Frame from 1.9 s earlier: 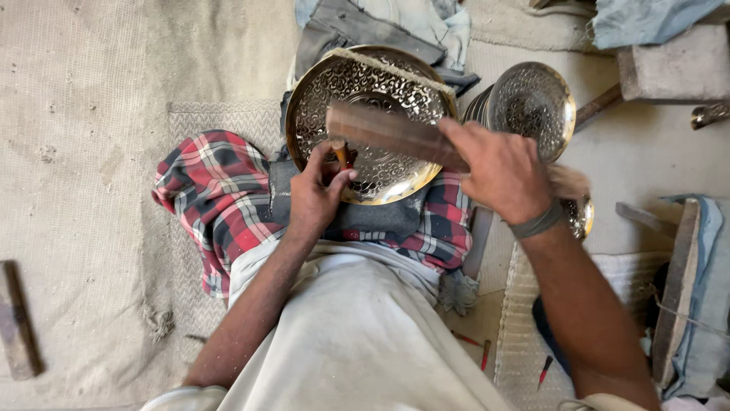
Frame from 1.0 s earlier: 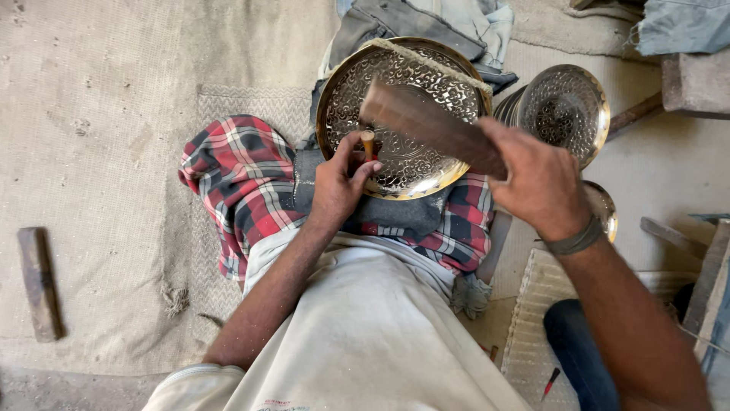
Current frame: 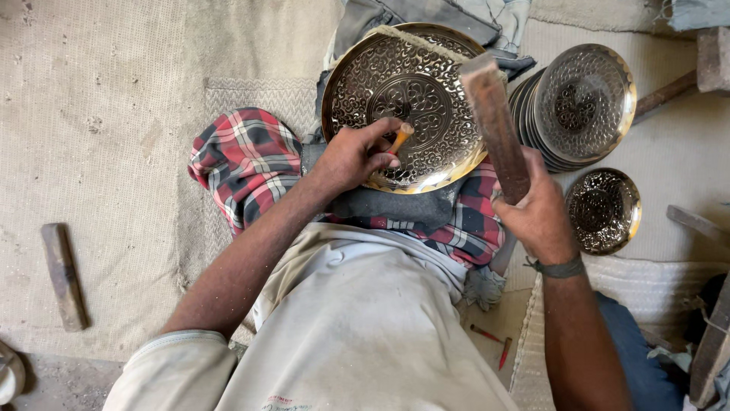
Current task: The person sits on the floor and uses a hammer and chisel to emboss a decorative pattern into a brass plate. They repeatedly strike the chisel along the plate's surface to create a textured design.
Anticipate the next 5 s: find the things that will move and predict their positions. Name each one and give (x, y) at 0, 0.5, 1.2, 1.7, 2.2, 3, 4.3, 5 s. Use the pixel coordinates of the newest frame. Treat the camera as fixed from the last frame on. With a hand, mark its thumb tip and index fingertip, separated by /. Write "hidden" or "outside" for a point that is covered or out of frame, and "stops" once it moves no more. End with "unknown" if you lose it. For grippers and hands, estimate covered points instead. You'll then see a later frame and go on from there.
wooden mallet stick: (502, 146) (497, 157) (508, 156) (492, 167) (477, 175) (501, 167) (522, 237) (519, 149)
orange-handled chisel: (398, 142) (397, 143) (398, 143) (402, 143) (403, 145) (406, 143) (382, 147) (395, 146)
left hand: (397, 162)/(401, 125) (397, 164)/(401, 127) (396, 163)/(404, 129) (401, 163)/(408, 127) (401, 165)/(410, 127) (398, 161)/(414, 128) (378, 169)/(387, 134) (392, 166)/(399, 131)
right hand: (495, 198)/(509, 148) (493, 202)/(515, 153) (499, 209)/(518, 164) (497, 212)/(514, 163) (489, 216)/(507, 168) (493, 212)/(521, 167) (536, 259)/(551, 229) (476, 192)/(502, 157)

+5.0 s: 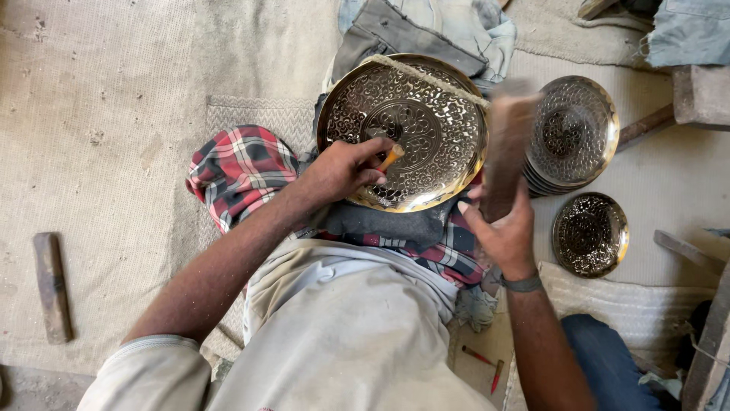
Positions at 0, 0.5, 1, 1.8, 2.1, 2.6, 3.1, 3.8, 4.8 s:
wooden mallet stick: (504, 166) (475, 181) (485, 182) (519, 175) (507, 220) (494, 271) (476, 267) (482, 252) (491, 254)
orange-handled chisel: (388, 161) (388, 160) (391, 160) (389, 158) (394, 153) (424, 209) (420, 209) (415, 201) (418, 164)
left hand: (385, 180)/(392, 148) (382, 180)/(395, 149) (385, 180)/(398, 148) (383, 179)/(398, 148) (395, 177)/(402, 138) (410, 212)/(445, 203) (406, 222)/(441, 205) (404, 212)/(436, 192) (409, 178)/(429, 154)
right hand: (464, 206)/(488, 173) (472, 226)/(481, 195) (468, 224)/(485, 187) (483, 217)/(504, 189) (466, 246)/(493, 227) (468, 290)/(502, 272) (465, 303)/(491, 276) (485, 289)/(505, 254) (470, 286)/(494, 255)

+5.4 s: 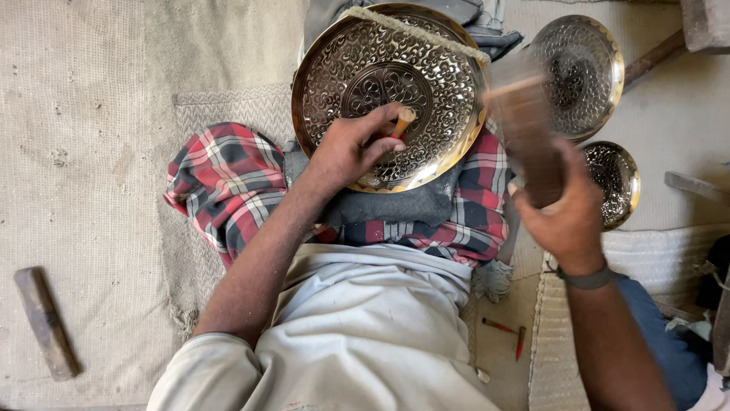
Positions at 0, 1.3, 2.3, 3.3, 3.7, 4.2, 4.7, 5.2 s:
wooden mallet stick: (534, 154) (518, 139) (529, 140) (571, 176) (541, 180) (498, 186) (494, 197) (507, 197)
orange-handled chisel: (399, 128) (400, 121) (402, 128) (411, 140) (410, 147) (406, 152) (407, 156) (411, 136)
left hand: (402, 149)/(403, 106) (402, 144)/(407, 102) (402, 148)/(412, 108) (402, 157)/(427, 122) (400, 165)/(427, 132) (395, 167)/(426, 137) (395, 168)/(428, 145) (409, 162)/(428, 123)
right hand: (514, 188)/(551, 136) (524, 185)/(546, 127) (517, 188)/(545, 132) (504, 206)/(545, 172) (495, 212)/(529, 186) (486, 226)/(507, 191) (484, 229)/(508, 194) (478, 232)/(508, 197)

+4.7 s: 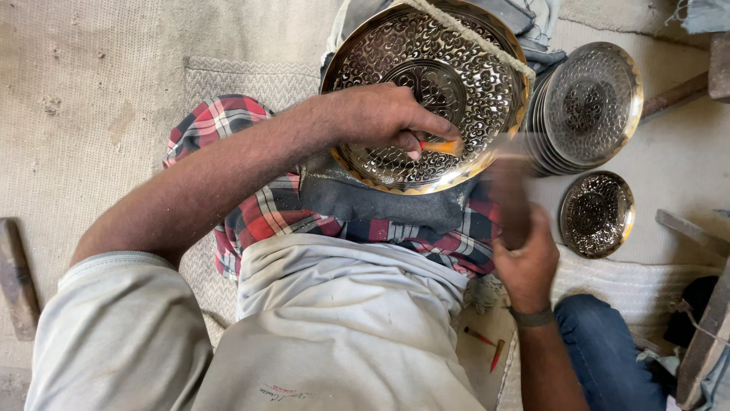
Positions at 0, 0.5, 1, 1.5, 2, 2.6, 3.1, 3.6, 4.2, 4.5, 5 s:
wooden mallet stick: (512, 203) (525, 204) (572, 171) (602, 176) (542, 180) (532, 189) (535, 210) hidden hidden hidden hidden
orange-handled chisel: (437, 147) (447, 128) (444, 138) (445, 133) (444, 135) (447, 137) (443, 149) (442, 140) (439, 140) (448, 143) (445, 146)
left hand: (423, 159)/(460, 139) (440, 154)/(468, 116) (435, 159)/(462, 123) (434, 153)/(457, 112) (437, 156)/(462, 114) (436, 155)/(463, 117) (436, 162)/(466, 125) (429, 160)/(458, 125) (429, 162)/(455, 128) (432, 165)/(460, 128) (434, 167)/(465, 131)
right hand: (496, 233)/(528, 201) (490, 236)/(526, 205) (539, 216)/(578, 175) (540, 213)/(616, 173) (546, 227)/(573, 170) (540, 231)/(563, 180) (494, 247)/(539, 202) (484, 268)/(492, 255) outside (546, 317)/(551, 329) (463, 275)/(472, 270)

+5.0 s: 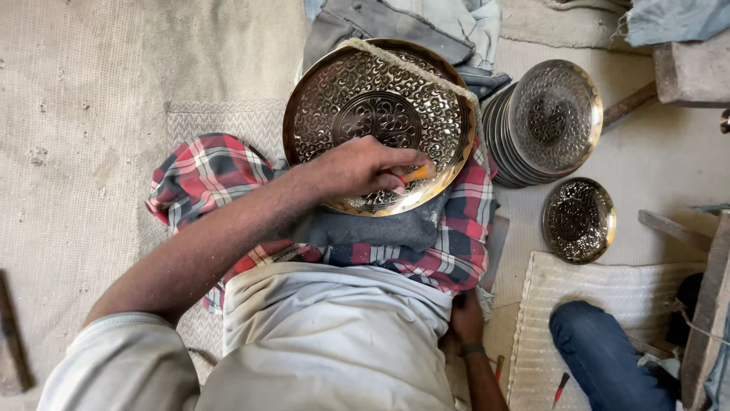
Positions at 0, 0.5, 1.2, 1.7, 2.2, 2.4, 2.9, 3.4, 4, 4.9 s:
wooden mallet stick: hidden (485, 226) (493, 224) (514, 232) (544, 237) (505, 234) (542, 243) (482, 228) (506, 235) (477, 233)
orange-handled chisel: (413, 175) (415, 182) (417, 182) (420, 182) (422, 183) (415, 185) (417, 191) (415, 187) stops
left hand: (404, 195)/(430, 160) (403, 197)/(432, 168) (411, 197)/(435, 167) (409, 194)/(435, 168) (406, 193)/(434, 169) (406, 195)/(435, 172) (405, 200)/(435, 180) (405, 202)/(430, 172) stops
right hand: (453, 294)/(462, 288) (490, 262)/(531, 221) (500, 262)/(537, 217) (491, 272)/(519, 227) (494, 272)/(529, 234) (491, 277)/(529, 237) (482, 270)/(535, 239) (488, 269)/(527, 228) (490, 272)/(528, 228) (480, 275)/(504, 231)

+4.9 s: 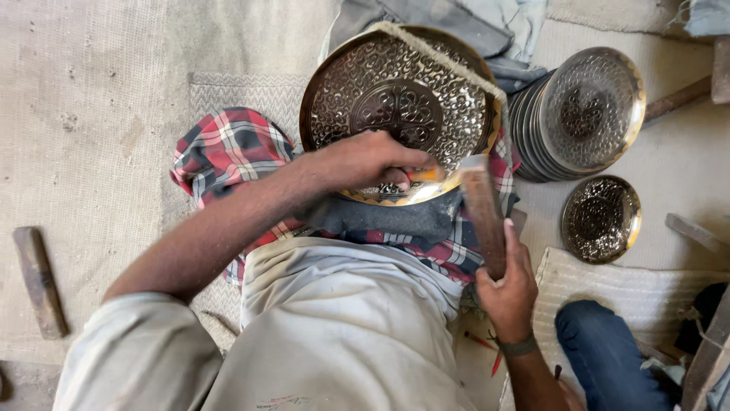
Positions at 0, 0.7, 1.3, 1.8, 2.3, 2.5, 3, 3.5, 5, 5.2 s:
wooden mallet stick: (487, 226) (511, 101) (508, 130) (531, 109) (498, 132) (497, 154) (488, 149) (499, 131) (521, 151) (518, 170)
orange-handled chisel: (421, 176) (369, 150) (395, 139) (393, 141) (395, 136) (397, 136) (398, 136) (399, 136) (394, 126) (418, 136)
left hand: (411, 177)/(441, 160) (376, 171)/(363, 137) (399, 155)/(396, 119) (398, 157)/(394, 122) (397, 157)/(396, 124) (398, 156)/(397, 120) (398, 158)/(397, 120) (400, 158)/(400, 120) (402, 151)/(403, 113) (414, 154)/(425, 118)
right hand: (486, 268)/(515, 226) (473, 156)/(523, 105) (500, 169)/(533, 120) (512, 166)/(533, 112) (507, 177)/(521, 122) (518, 197)/(519, 140) (508, 195)/(519, 138) (505, 186)/(524, 130) (501, 209)/(538, 167) (499, 212)/(524, 174)

